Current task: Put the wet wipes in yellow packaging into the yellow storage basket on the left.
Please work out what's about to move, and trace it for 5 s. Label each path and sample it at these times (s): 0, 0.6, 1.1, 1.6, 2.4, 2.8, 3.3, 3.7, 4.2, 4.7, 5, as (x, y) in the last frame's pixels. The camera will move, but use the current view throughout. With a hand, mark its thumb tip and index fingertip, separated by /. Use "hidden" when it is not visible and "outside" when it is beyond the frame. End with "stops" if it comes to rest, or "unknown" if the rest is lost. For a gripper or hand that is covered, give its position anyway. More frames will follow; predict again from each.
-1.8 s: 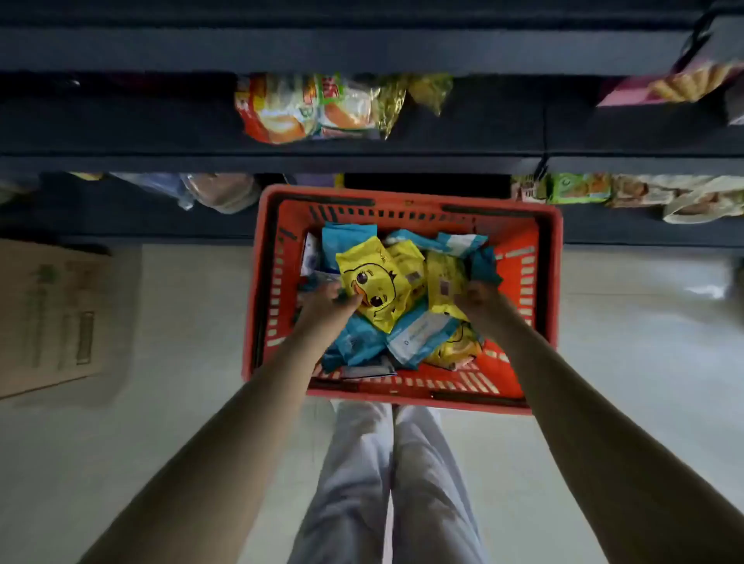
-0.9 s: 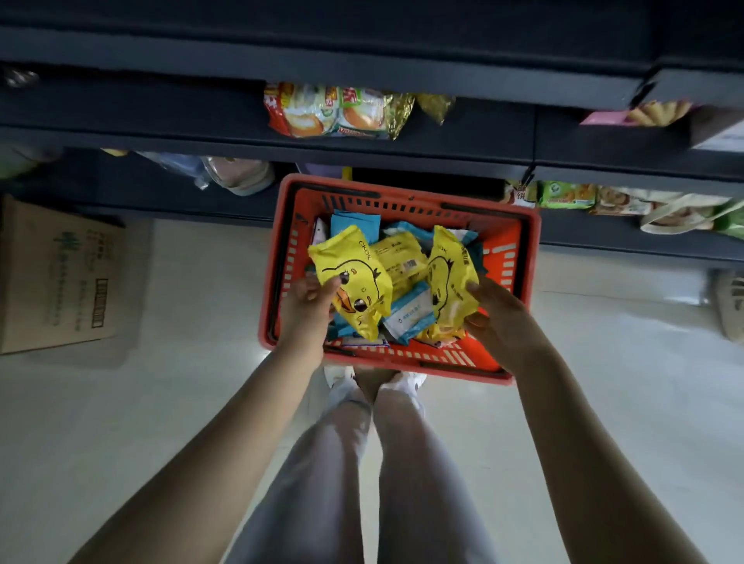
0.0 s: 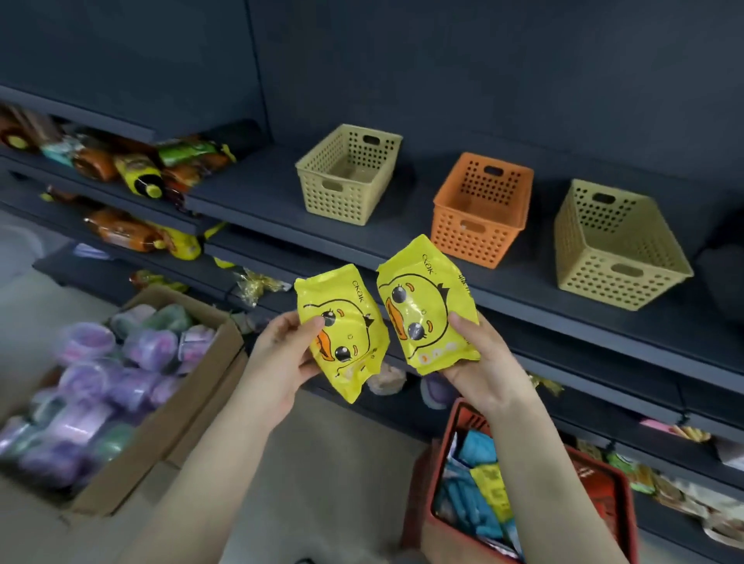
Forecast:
yellow duck wet wipes pack: (342, 330) (301, 208) (294, 127) (298, 120) (297, 129) (297, 133) (302, 121) (324, 106) (339, 121) (337, 116) (338, 115)
yellow duck wet wipes pack: (425, 305) (370, 184) (364, 104) (347, 139) (345, 138) (351, 154) (346, 147) (326, 111) stops
left hand: (321, 321)/(320, 317) (282, 181)/(296, 192) (283, 102)/(286, 113) (291, 99)/(298, 112) (293, 111)/(300, 124) (293, 115)/(300, 127) (292, 101)/(303, 115) (310, 84)/(325, 98) (325, 108)/(331, 117) (317, 101)/(323, 104) (315, 102)/(322, 103)
right hand: (446, 313)/(428, 299) (396, 199)/(384, 197) (386, 122)/(381, 116) (365, 138)/(370, 140) (360, 148)/(379, 136) (350, 171)/(366, 162) (354, 153)/(365, 154) (349, 114)/(350, 130) (362, 110)/(363, 129) (371, 113)/(359, 122) (380, 108)/(369, 139)

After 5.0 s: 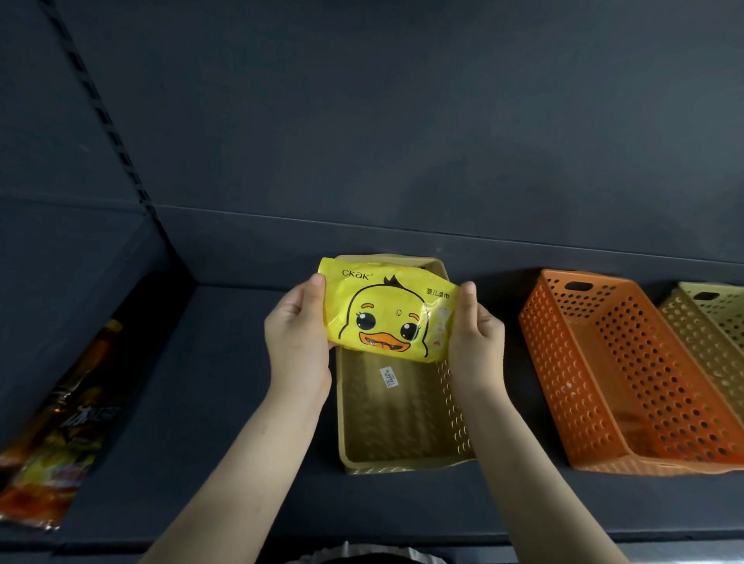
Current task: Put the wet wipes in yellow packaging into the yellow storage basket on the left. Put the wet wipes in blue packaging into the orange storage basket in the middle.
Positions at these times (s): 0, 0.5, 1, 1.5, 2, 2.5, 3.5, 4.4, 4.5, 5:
yellow duck wet wipes pack: (388, 310) (387, 309) (404, 317) (391, 361) (391, 373) (389, 378) (384, 387) stops
left hand: (317, 276)/(335, 280) (316, 282)/(334, 284) (321, 280)/(343, 277) (340, 290)/(338, 278) (339, 291)/(336, 279) (341, 292)/(336, 279) (342, 292)/(338, 277) outside outside outside
right hand: (466, 278)/(443, 328) (463, 277)/(457, 319) (438, 298)/(431, 300) (406, 335)/(418, 341) (406, 340)/(418, 307) (383, 388)/(381, 342) (396, 375)/(404, 317) outside outside outside

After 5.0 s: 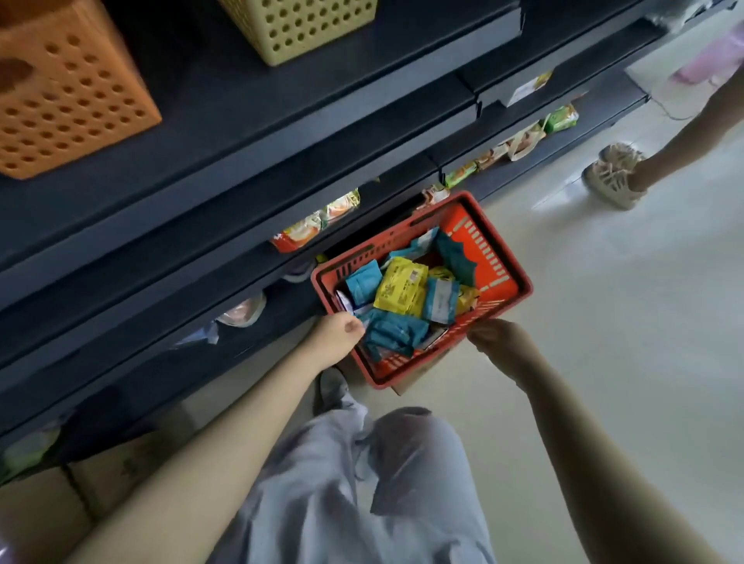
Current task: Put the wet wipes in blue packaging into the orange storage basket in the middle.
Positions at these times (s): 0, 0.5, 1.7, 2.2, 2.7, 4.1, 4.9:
yellow duck wet wipes pack: (402, 286) (403, 283) (349, 261) outside hidden outside outside
blue and white wet wipes pack: (441, 300) (441, 301) (479, 169) (60, 129) outside outside outside
left hand: (362, 328)/(363, 332) (392, 288)/(375, 288) (318, 269)/(307, 271) outside unknown
right hand: (472, 341)/(466, 338) (451, 291)/(452, 286) (517, 180)/(492, 158) (66, 141)/(55, 109) outside outside outside

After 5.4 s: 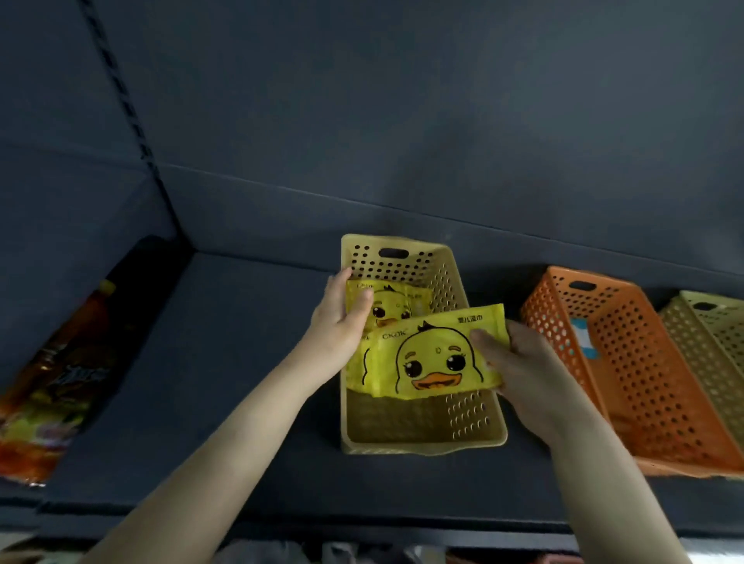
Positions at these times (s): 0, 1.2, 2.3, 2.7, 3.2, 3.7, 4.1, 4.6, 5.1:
yellow duck wet wipes pack: (436, 354) (399, 409) stops
left hand: (374, 283)/(355, 258) (367, 291)/(343, 257) (373, 290)/(355, 250) (689, 502)/(675, 456) outside outside outside outside outside
right hand: (474, 331)/(461, 334) (396, 376)/(388, 372) (459, 342)/(451, 314) outside outside outside outside outside outside

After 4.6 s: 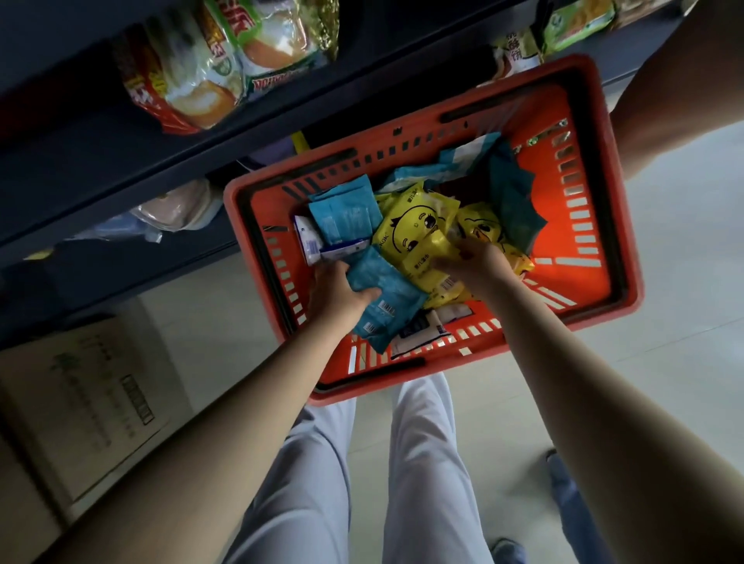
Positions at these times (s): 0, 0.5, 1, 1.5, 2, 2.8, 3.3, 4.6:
yellow duck wet wipes pack: (435, 266) (573, 240) hidden hidden hidden hidden hidden hidden
blue and white wet wipes pack: (386, 294) (331, 286) hidden hidden hidden hidden hidden hidden
left hand: (383, 290)/(358, 273) (318, 290)/(310, 267) unknown
right hand: (428, 258)/(449, 243) (708, 195)/(706, 178) unknown

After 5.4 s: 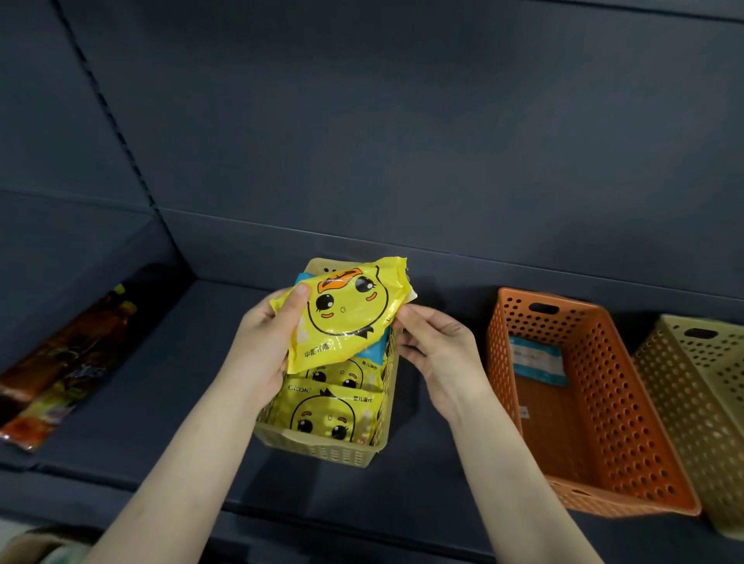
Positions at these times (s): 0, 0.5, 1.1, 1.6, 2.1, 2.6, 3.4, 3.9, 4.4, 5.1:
yellow duck wet wipes pack: (344, 312) (349, 311) (334, 297) (327, 301) (362, 306) (352, 329) (338, 375) (335, 370) stops
blue and white wet wipes pack: (370, 349) (379, 347) (353, 337) (286, 273) (254, 288) (237, 283) (252, 284) (253, 283) (325, 268) (581, 357)
left hand: (307, 283)/(316, 284) (311, 287)/(319, 288) (291, 274)/(302, 276) (286, 277)/(294, 276) (230, 270)/(244, 266) (211, 273)/(218, 265) (224, 276)/(232, 269) (224, 272)/(234, 265) (296, 252)/(305, 240) (534, 322)/(504, 300)
right hand: (399, 313)/(393, 310) (405, 309)/(399, 301) (408, 300)/(398, 304) (382, 291)/(381, 296) (380, 276)/(380, 279) (322, 297)/(339, 297) (296, 370)/(300, 342) (313, 374)/(314, 330) (399, 257)/(373, 290) (592, 358)/(599, 351)

